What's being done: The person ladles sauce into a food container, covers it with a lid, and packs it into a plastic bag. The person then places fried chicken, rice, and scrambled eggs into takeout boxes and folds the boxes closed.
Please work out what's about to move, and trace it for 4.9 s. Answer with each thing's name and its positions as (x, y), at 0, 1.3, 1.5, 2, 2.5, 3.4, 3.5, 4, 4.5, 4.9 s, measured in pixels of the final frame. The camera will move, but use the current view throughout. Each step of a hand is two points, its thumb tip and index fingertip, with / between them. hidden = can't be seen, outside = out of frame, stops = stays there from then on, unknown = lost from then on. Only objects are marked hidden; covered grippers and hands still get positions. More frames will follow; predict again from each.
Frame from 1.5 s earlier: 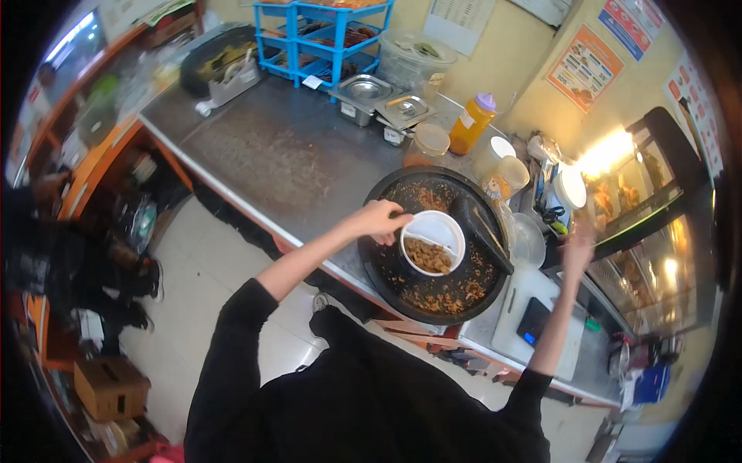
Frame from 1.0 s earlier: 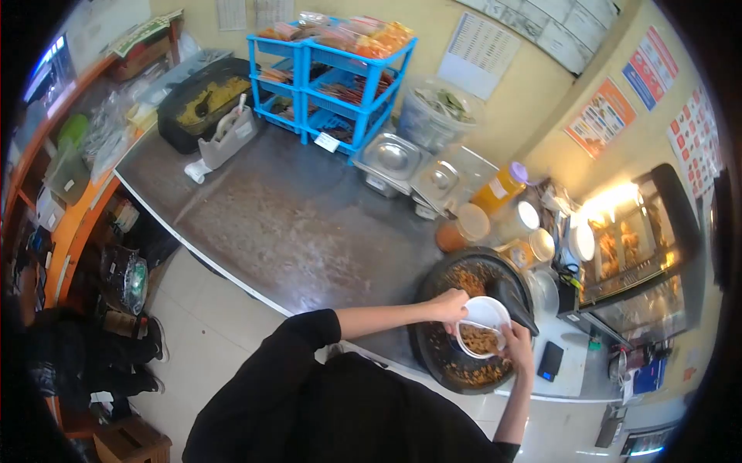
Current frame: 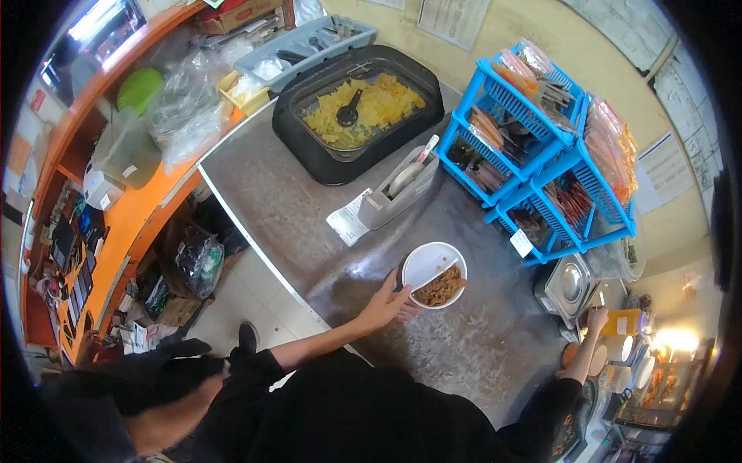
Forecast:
steel sauce pan: (591, 313) (571, 351) (550, 377) (538, 382) (520, 329) (452, 224) (451, 229) (434, 226) (421, 238) (408, 240)
steel pan lid: (594, 307) (491, 331) stops
black-handled ladle: hidden (563, 360) (563, 360) (537, 402) (523, 339) (446, 287) (445, 290) (427, 272) (400, 276) (394, 284)
left hand: (410, 288)/(400, 272) (456, 329)/(455, 308) (505, 388)/(509, 367) (517, 395)/(522, 382) (483, 350)/(494, 332) (407, 254)/(432, 233) (404, 257)/(427, 241) (384, 256)/(410, 238) (367, 264)/(391, 254) (356, 267)/(379, 255)
right hand: (595, 309)/(600, 309) (559, 369)/(556, 366) (535, 408)/(534, 404) (531, 420)/(540, 412) (517, 393)/(533, 370) (463, 304)/(455, 294) (463, 307)/(456, 296) (422, 324)/(430, 312) (387, 319)/(395, 294) (393, 314)/(403, 300)

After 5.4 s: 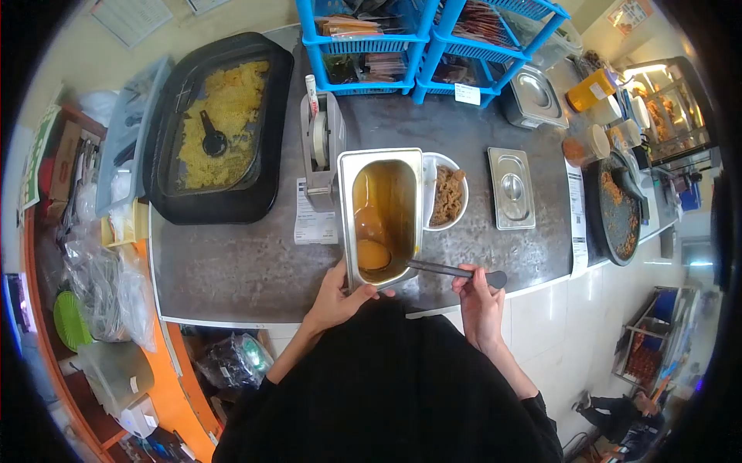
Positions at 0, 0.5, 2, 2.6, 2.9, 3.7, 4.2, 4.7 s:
steel sauce pan: (381, 216) (385, 223) (371, 215) (376, 213) (379, 216) (496, 180) (571, 168) (569, 112)
steel pan lid: (511, 188) (511, 188) (511, 188) (511, 188) (511, 188) (543, 212) (632, 204) (582, 105)
black-handled ladle: (431, 267) (431, 272) (508, 198) (495, 220) (498, 211) (511, 249) (511, 249) hidden
left hand: (375, 283)/(377, 256) (383, 291)/(381, 261) (353, 270)/(361, 244) (360, 269)/(365, 240) (362, 269)/(368, 241) (487, 225)/(484, 198) (576, 179)/(573, 175) (586, 142)/(575, 129)
right hand: (482, 271)/(463, 266) (481, 276)/(461, 272) (545, 208)/(533, 203) (524, 241)/(518, 233) (554, 231)/(536, 220) (546, 218)/(550, 203) (633, 207)/(630, 190) (581, 107)/(578, 96)

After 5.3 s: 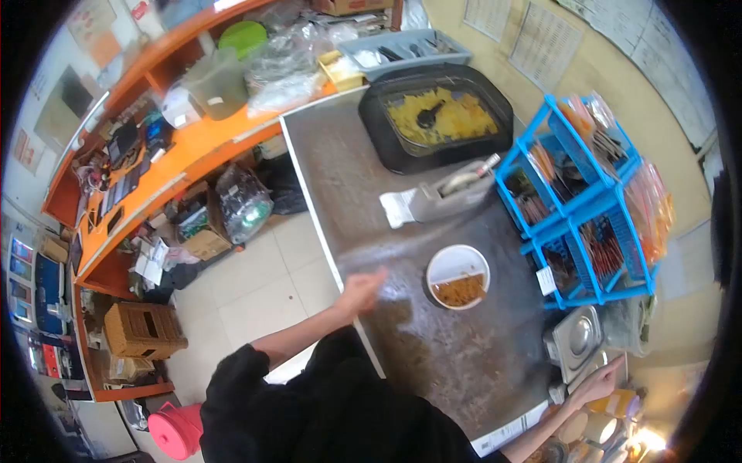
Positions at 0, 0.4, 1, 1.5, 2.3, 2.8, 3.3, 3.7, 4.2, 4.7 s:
clear round plastic lid: hidden hidden hidden hidden (363, 102) (362, 147) (334, 128) (362, 121) (374, 131) (409, 168)
small green sauce packet: hidden hidden hidden hidden hidden hidden hidden hidden (612, 286) (451, 252)
left hand: (383, 272)/(374, 292) (262, 157)/(250, 145) (341, 35)/(341, 32) (342, 44)/(340, 37) (336, 100)/(342, 101) (344, 145)/(350, 147) (310, 129)/(317, 122) (335, 124)/(344, 119) (345, 132)/(354, 128) (379, 180)/(390, 175)
right hand: (615, 358)/(609, 358) (390, 181)/(402, 153) (351, 128)/(351, 117) (330, 118)/(334, 110) (377, 97)/(379, 97) (556, 264)/(564, 254) (647, 317)/(647, 320) (643, 327)/(643, 330) (617, 295)/(618, 285) (463, 264)/(456, 259)

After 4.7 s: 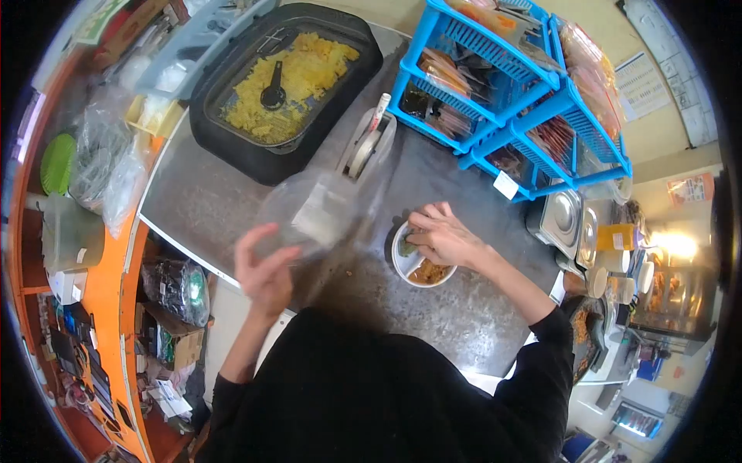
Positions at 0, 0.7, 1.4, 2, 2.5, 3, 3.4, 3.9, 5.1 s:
white divided food bowl: (423, 255) (423, 255) (430, 253) (425, 254) (429, 254) (333, 282) (297, 272) (300, 262) (276, 256)
clear round plastic lid: (307, 214) (429, 248) (430, 251) (425, 252) (429, 254) (333, 281) (300, 273) (305, 263) (281, 259)
small green sauce packet: (408, 245) (419, 242) (419, 242) (419, 242) (420, 248) (313, 288) (270, 264) (275, 258) (258, 254)
left hand: (286, 255)/(295, 246) (409, 247)/(390, 215) (406, 233)/(414, 219) (431, 217)/(427, 215) (415, 223)/(413, 216) (300, 260)/(311, 249) (272, 241)/(284, 233) (275, 224)/(295, 228) (265, 222)/(280, 224)
right hand: (427, 245)/(415, 244) (463, 231)/(458, 223) (464, 244)/(463, 237) (462, 224)/(452, 234) (458, 266)/(450, 255) (394, 219)/(381, 215) (336, 196)/(329, 203) (271, 312)/(268, 317) (316, 218)/(309, 217)

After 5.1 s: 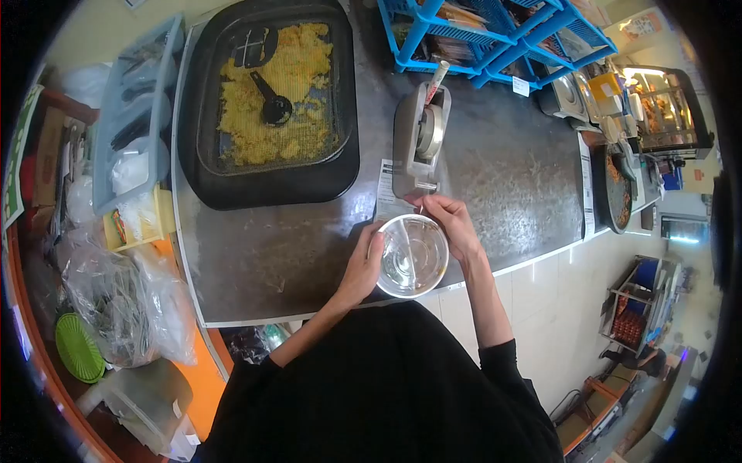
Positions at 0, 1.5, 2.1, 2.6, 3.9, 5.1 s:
white divided food bowl: (409, 256) (244, 257) stops
clear round plastic lid: (410, 255) (242, 258) stops
small green sauce packet: (399, 266) (249, 274) stops
left hand: (379, 233)/(385, 225) (339, 256)/(340, 244) (391, 208)/(387, 200) (234, 420)/(225, 404) (235, 455)/(233, 457) (171, 318)/(167, 313)
right hand: (427, 198)/(415, 201) (396, 201)/(395, 215) (387, 221)/(387, 231) (253, 403)/(224, 404) (224, 437)/(220, 434) (170, 318)/(171, 315)

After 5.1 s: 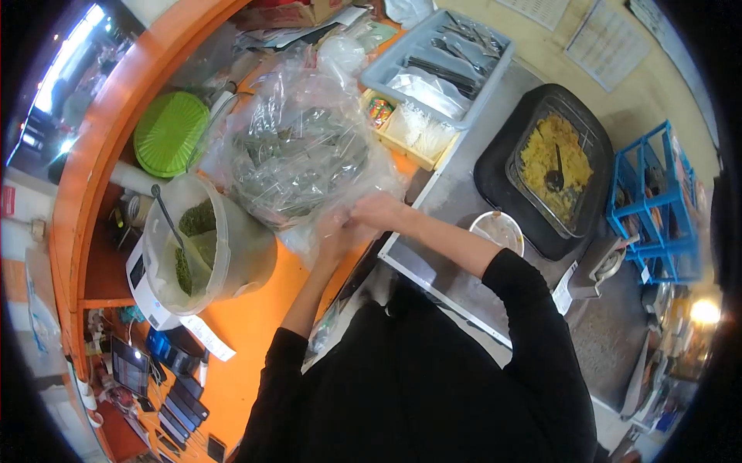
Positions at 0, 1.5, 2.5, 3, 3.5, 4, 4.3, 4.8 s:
white divided food bowl: (497, 234) (497, 234) (497, 234) (497, 234) (497, 234) (497, 234) (497, 234) (557, 218)
clear round plastic lid: (497, 233) (497, 233) (497, 233) (497, 233) (497, 233) (497, 233) (497, 233) (558, 219)
clear plastic bag: (336, 229) (502, 318) (544, 315) (521, 304) (539, 308) (510, 300) (474, 326) (502, 320)
left hand: (353, 220)/(351, 212) (455, 330)/(456, 326) (506, 307)/(505, 289) (421, 302)/(399, 301) (467, 334)/(483, 313) (462, 306)/(454, 268) (393, 357)/(416, 321) (457, 322)/(481, 277)
right hand: (361, 219)/(360, 218) (522, 321)/(536, 308) (576, 341)/(576, 327) (596, 281)/(588, 278) (602, 249)/(603, 222) (556, 316)/(574, 272) (554, 262)/(545, 247) (585, 206)/(577, 209)

